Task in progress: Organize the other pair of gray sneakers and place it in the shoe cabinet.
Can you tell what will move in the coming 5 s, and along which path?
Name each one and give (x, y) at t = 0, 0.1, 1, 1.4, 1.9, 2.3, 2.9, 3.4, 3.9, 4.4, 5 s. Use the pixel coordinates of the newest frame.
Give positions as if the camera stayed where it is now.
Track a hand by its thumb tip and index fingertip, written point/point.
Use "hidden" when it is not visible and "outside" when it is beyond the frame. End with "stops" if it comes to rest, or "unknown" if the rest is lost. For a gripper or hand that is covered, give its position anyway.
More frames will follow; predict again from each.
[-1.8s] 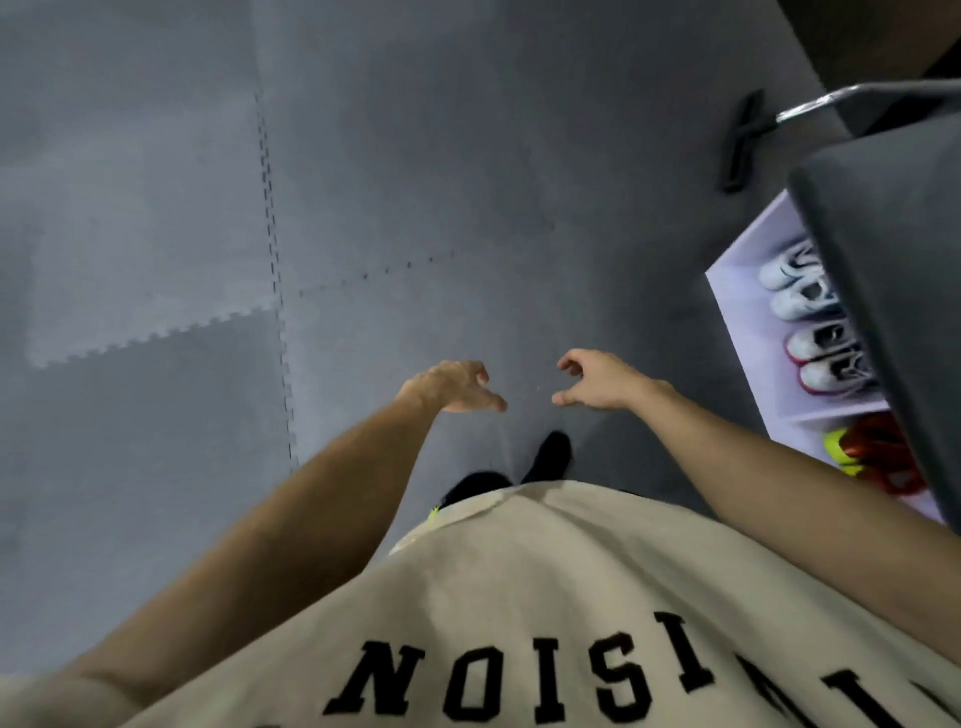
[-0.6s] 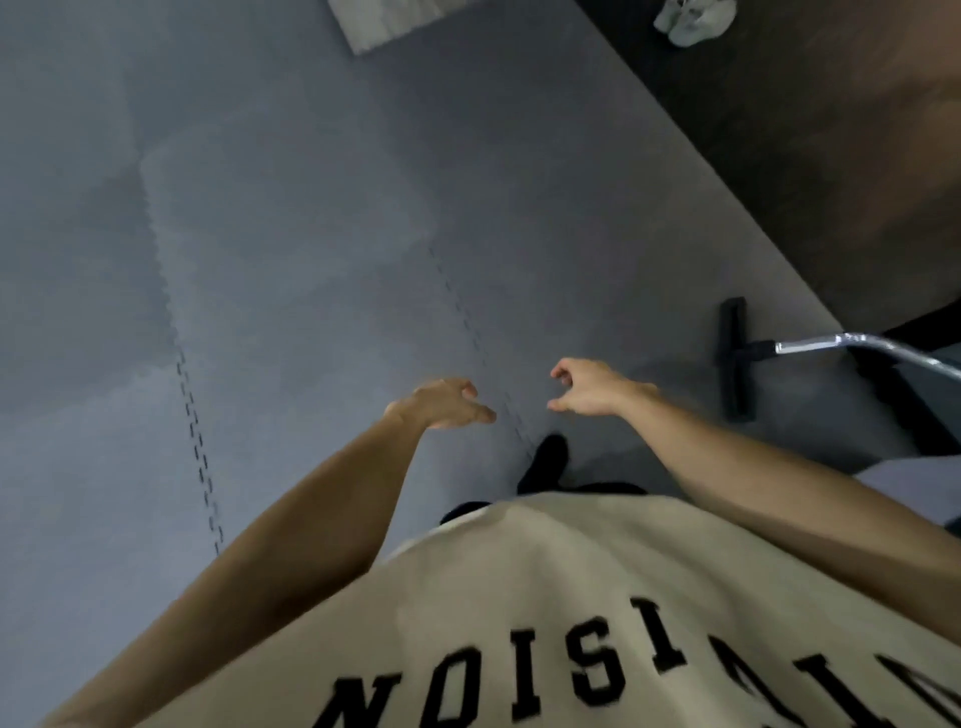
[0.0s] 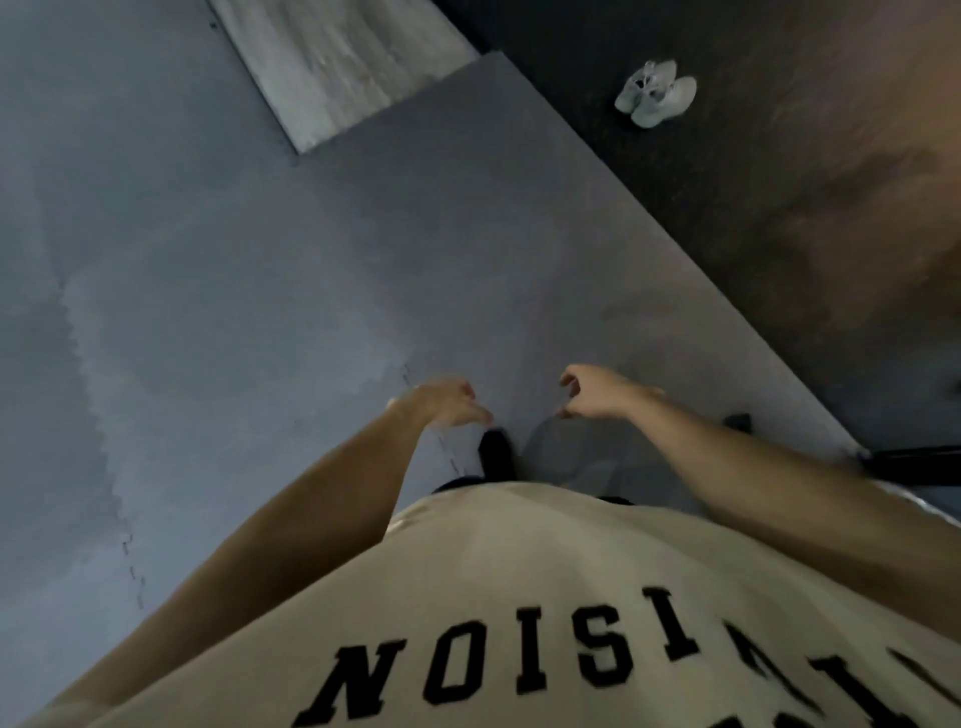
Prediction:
gray sneaker: (637, 86) (637, 86) (637, 86) (637, 86) (637, 86) (637, 86) (637, 86) (648, 78) outside outside outside
gray sneaker: (665, 102) (665, 102) (665, 102) (665, 102) (665, 102) (665, 102) (665, 102) (666, 96) outside outside outside
left hand: (493, 418)/(469, 399) (488, 357)/(465, 341) (530, 27)/(515, 34) outside outside outside (637, 70)/(642, 69) (634, 84)/(634, 86) outside outside outside
right hand: (553, 417)/(559, 386) (545, 359)/(555, 335) (571, 28)/(582, 29) outside outside outside (649, 77)/(658, 81) (649, 92)/(647, 95) outside outside outside

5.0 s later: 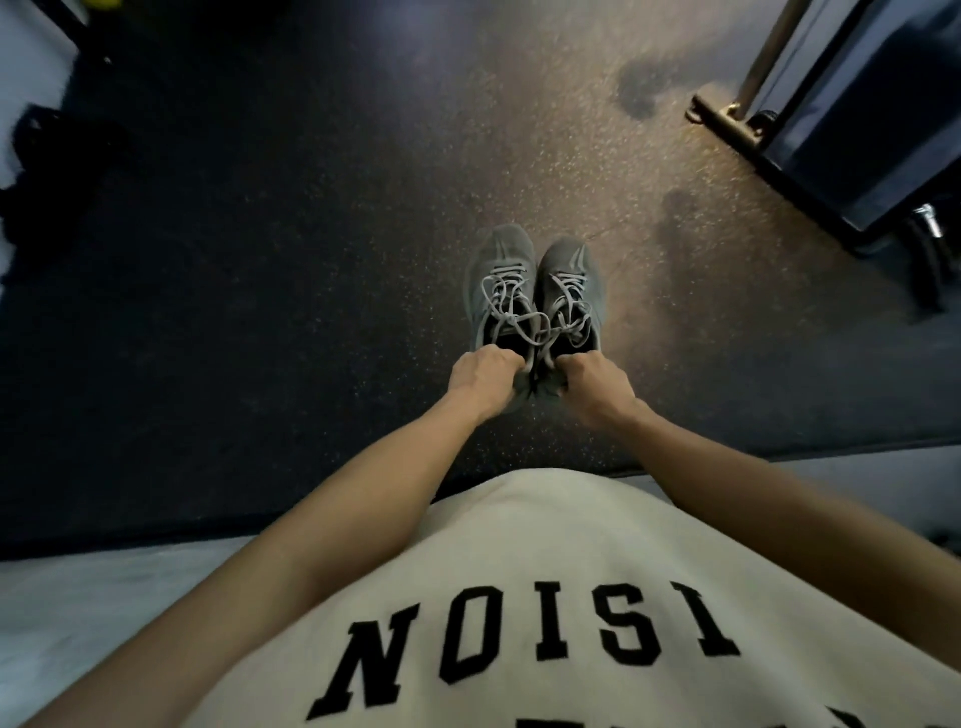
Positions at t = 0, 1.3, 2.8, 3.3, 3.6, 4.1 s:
gray sneaker: (502, 303) outside outside hidden hidden hidden
gray sneaker: (571, 311) outside outside hidden hidden hidden
left hand: (507, 380)/(515, 380) outside outside unknown
right hand: (561, 384)/(561, 380) outside outside unknown

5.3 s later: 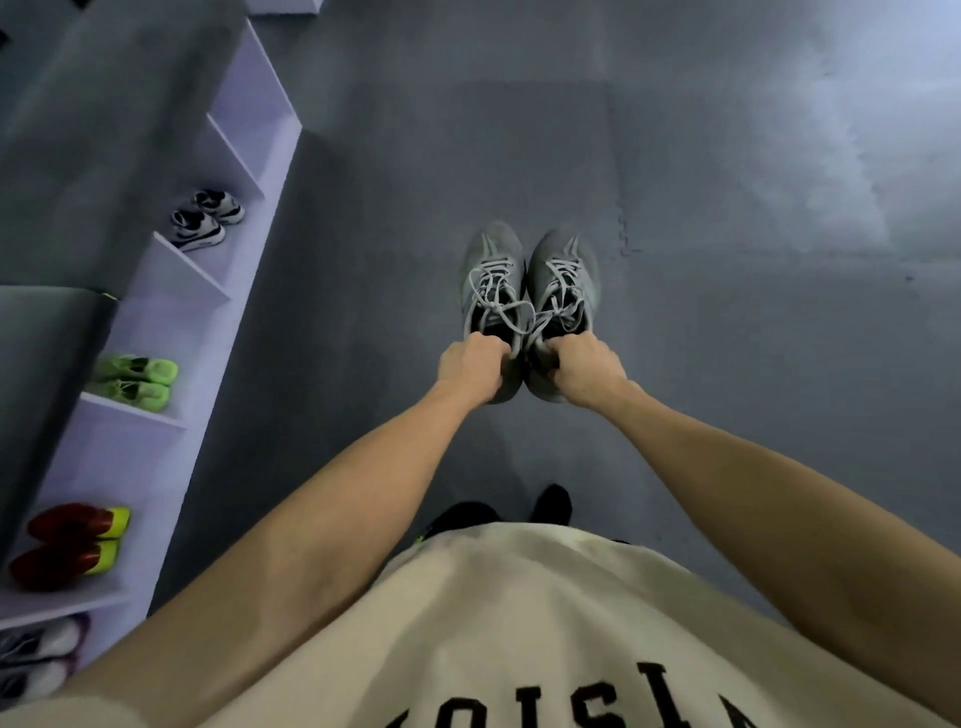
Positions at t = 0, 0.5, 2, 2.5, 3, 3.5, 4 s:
gray sneaker: (494, 300) (382, 129) (149, 216) (211, 305) (189, 322) (157, 329) (152, 329)
gray sneaker: (562, 303) (436, 115) (163, 177) (219, 273) (198, 293) (167, 303) (163, 306)
left hand: (490, 366)/(498, 366) (405, 187)/(411, 185) (215, 228)/(212, 224) (253, 308)/(251, 306) (221, 327)/(219, 325) (182, 333)/(178, 331) (171, 334)/(157, 329)
right hand: (564, 361)/(552, 360) (458, 167)/(453, 171) (214, 193)/(211, 198) (251, 279)/(251, 283) (225, 303)/(219, 305) (188, 314)/(183, 313) (177, 309)/(171, 313)

